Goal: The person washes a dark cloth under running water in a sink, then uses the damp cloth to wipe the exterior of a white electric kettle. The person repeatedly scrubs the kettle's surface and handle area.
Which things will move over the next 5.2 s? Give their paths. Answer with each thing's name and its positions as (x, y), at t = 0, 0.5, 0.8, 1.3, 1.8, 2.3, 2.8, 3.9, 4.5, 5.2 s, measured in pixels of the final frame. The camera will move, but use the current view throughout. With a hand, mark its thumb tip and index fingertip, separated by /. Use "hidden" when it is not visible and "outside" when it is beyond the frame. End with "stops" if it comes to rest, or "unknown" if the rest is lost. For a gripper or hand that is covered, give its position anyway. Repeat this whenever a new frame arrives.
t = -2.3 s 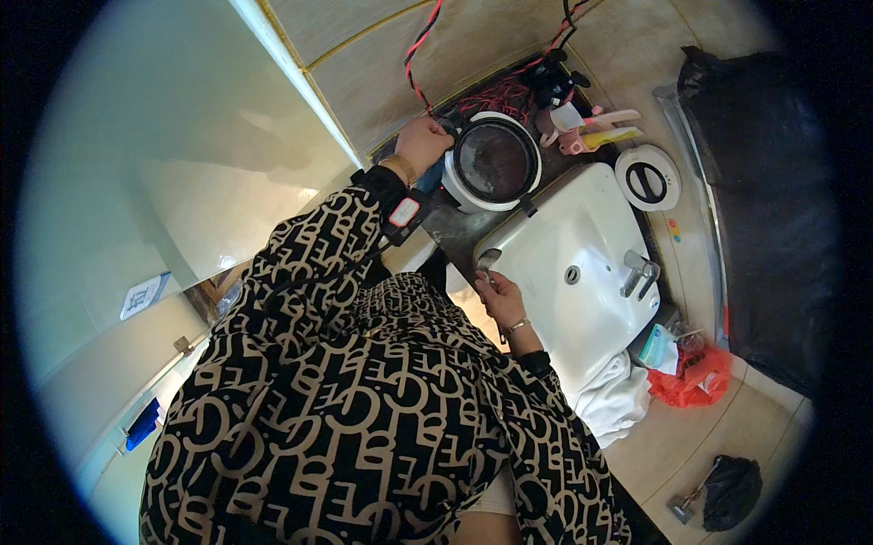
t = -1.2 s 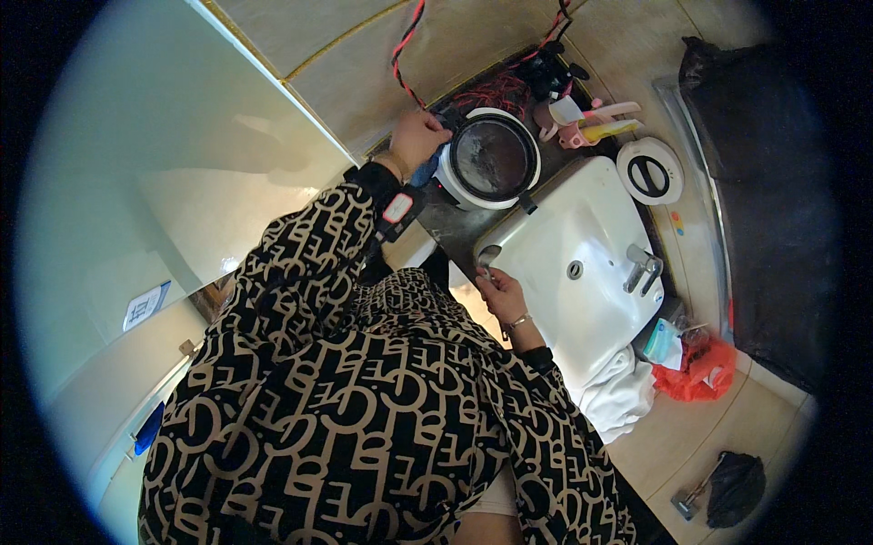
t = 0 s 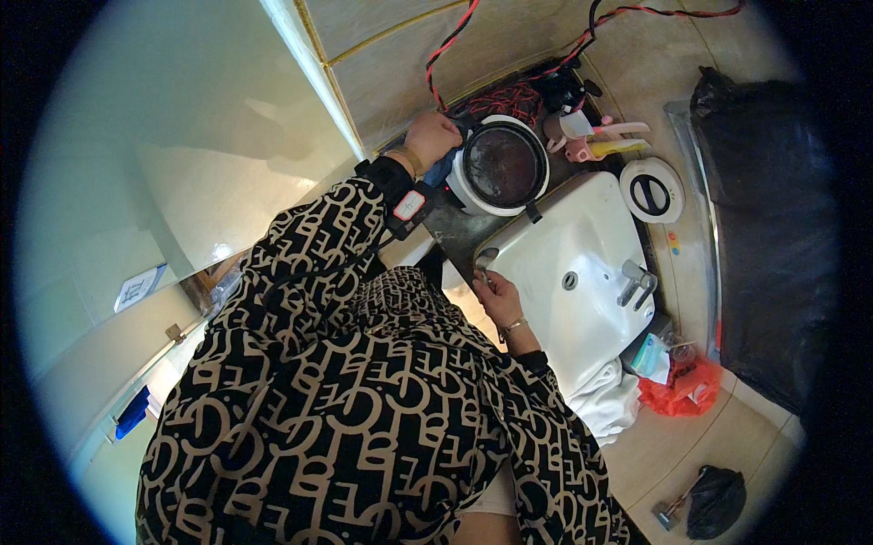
dark cloth: (443, 161) (445, 160) (433, 188) (443, 165) (442, 190) (451, 215) (448, 210) (454, 228) (450, 216) (450, 213)
left hand: (460, 142)/(452, 138) (461, 141)/(453, 137) (455, 162)/(446, 160) (463, 142)/(451, 142) (456, 159)/(446, 163) (460, 180)/(453, 186) (458, 177)/(452, 182) (470, 193)/(459, 198) (464, 183)/(454, 186) (458, 174)/(454, 183)

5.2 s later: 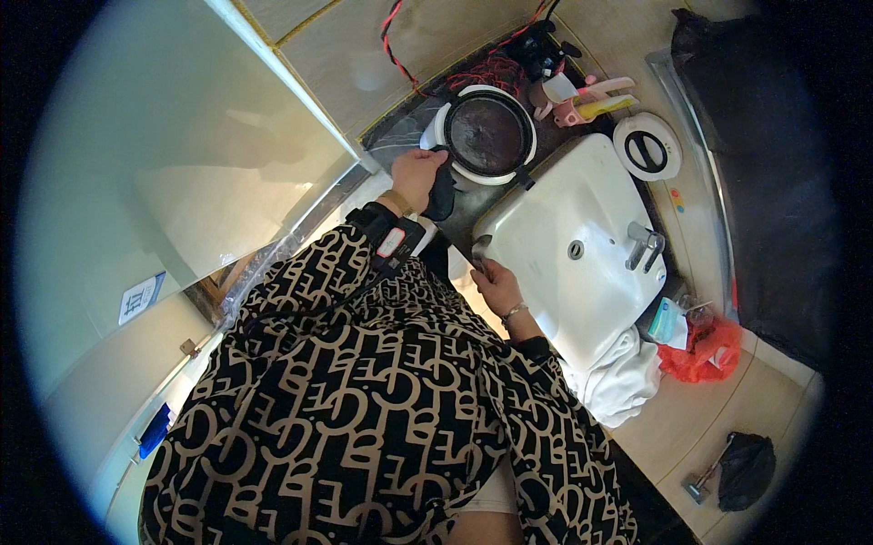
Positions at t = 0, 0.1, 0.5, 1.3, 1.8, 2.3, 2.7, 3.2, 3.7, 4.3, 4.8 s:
dark cloth: (441, 191) (440, 190) (434, 187) (445, 196) (449, 189) (434, 167) (439, 178) (465, 223) (438, 159) (434, 162) (426, 182)
metal spoon: (482, 259) (480, 260) (481, 259) (489, 250) (507, 256) (513, 255) (511, 249) (509, 252) (513, 254) (518, 259) (510, 256)
left hand: (444, 151)/(441, 160) (443, 150)/(441, 159) (439, 150)/(436, 158) (449, 155)/(443, 163) (448, 156)/(443, 163) (436, 136)/(428, 141) (439, 143)/(434, 152) (468, 192)/(461, 192) (439, 145)/(428, 131) (432, 139)/(423, 135) (417, 170)/(414, 165)
right hand: (472, 273)/(476, 265) (473, 273)/(477, 266) (474, 272)/(477, 263) (486, 268)/(488, 255) (507, 273)/(505, 258) (512, 273)/(511, 257) (511, 268)/(509, 252) (508, 269)/(508, 253) (513, 271)/(511, 256) (516, 277)/(517, 262) (508, 272)/(509, 256)

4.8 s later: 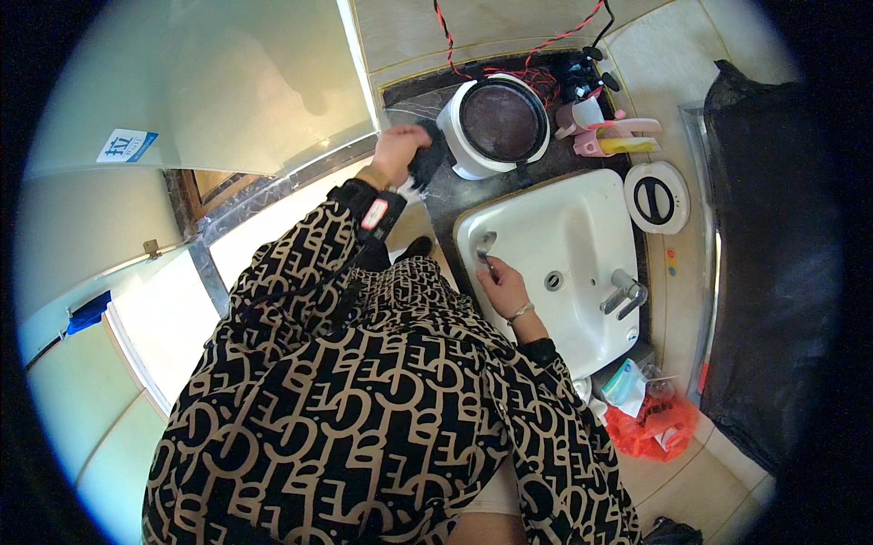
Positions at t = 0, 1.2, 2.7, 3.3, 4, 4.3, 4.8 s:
dark cloth: (428, 153) (452, 145) (475, 182) (449, 149) (482, 185) (453, 161) (436, 136)
metal spoon: (486, 256) (490, 257) (488, 256) (494, 257) (492, 256) (495, 262) (497, 269)
left hand: (424, 137)/(423, 134) (456, 126)/(444, 116) (475, 158)/(463, 161) (450, 128)/(443, 136) (477, 161)/(465, 164) (438, 144)/(439, 146) (429, 118)/(422, 115)
right hand: (479, 271)/(485, 257) (482, 273)/(488, 259) (482, 271)/(489, 258) (486, 272)/(494, 259) (485, 271)/(492, 259) (487, 276)/(493, 264) (491, 284)/(498, 272)

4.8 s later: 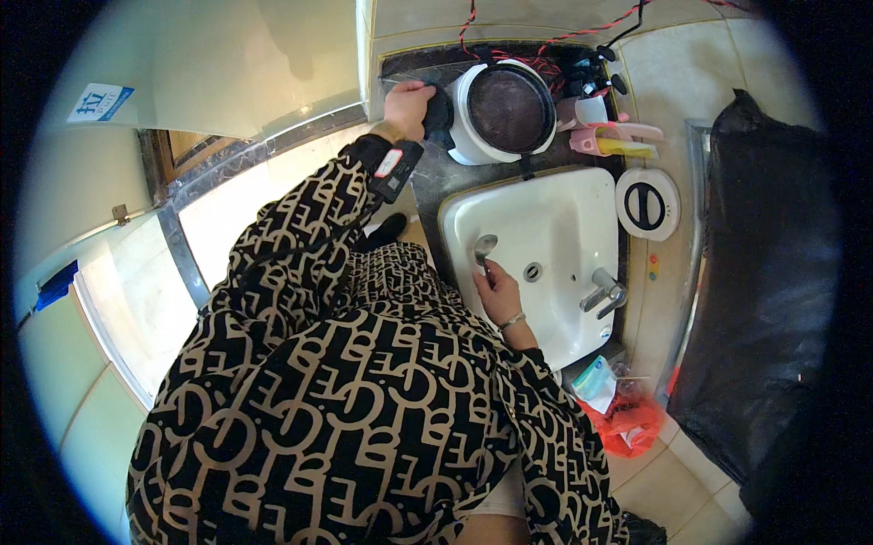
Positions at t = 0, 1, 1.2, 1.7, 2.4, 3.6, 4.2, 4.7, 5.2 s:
dark cloth: (438, 114) (462, 192) (435, 118) (454, 125) (462, 175) (461, 183) (441, 124) (443, 98) (460, 82)
metal spoon: (483, 259) (485, 239) (485, 244) (485, 250) (485, 250) (531, 202) stops
left hand: (434, 95)/(426, 90) (462, 168)/(456, 166) (453, 133)/(442, 116) (470, 149)/(459, 134) (466, 171)/(455, 163) (466, 172)/(461, 169) (440, 112)/(434, 107) (448, 103)/(446, 96) (459, 93)/(463, 83)
right hand: (475, 274)/(482, 261) (475, 253)/(478, 238) (474, 259)/(480, 245) (476, 265)/(481, 252) (476, 264)/(483, 251) (525, 168)/(533, 180) (524, 171)/(537, 185) stops

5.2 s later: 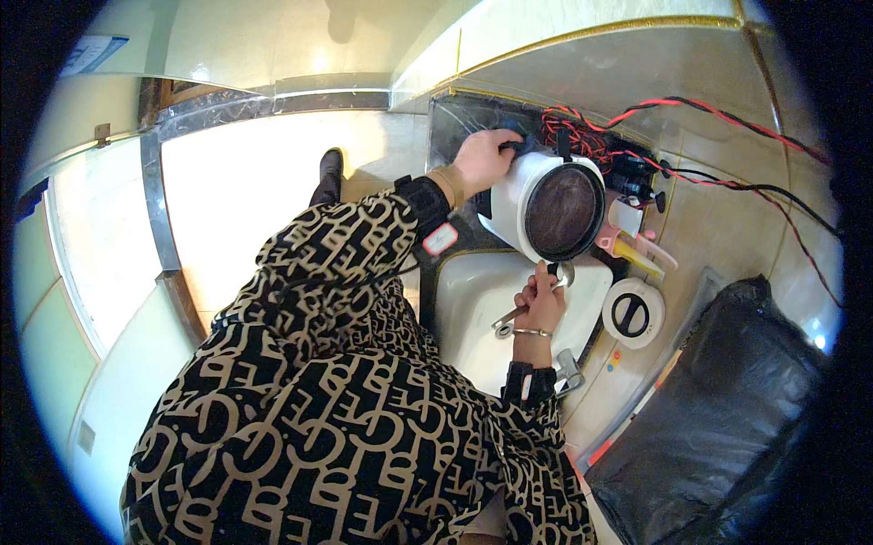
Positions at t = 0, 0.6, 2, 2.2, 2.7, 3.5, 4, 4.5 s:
dark cloth: (514, 140) (512, 145) (519, 173) (556, 149) (503, 196) (506, 209) (538, 147) (487, 180)
left hand: (509, 153)/(516, 142) (508, 148)/(516, 140) (531, 173)/(527, 155) (552, 159)/(549, 141) (518, 182)/(508, 169) (514, 214)/(500, 204) (536, 162)/(534, 143) (508, 205)/(501, 190)

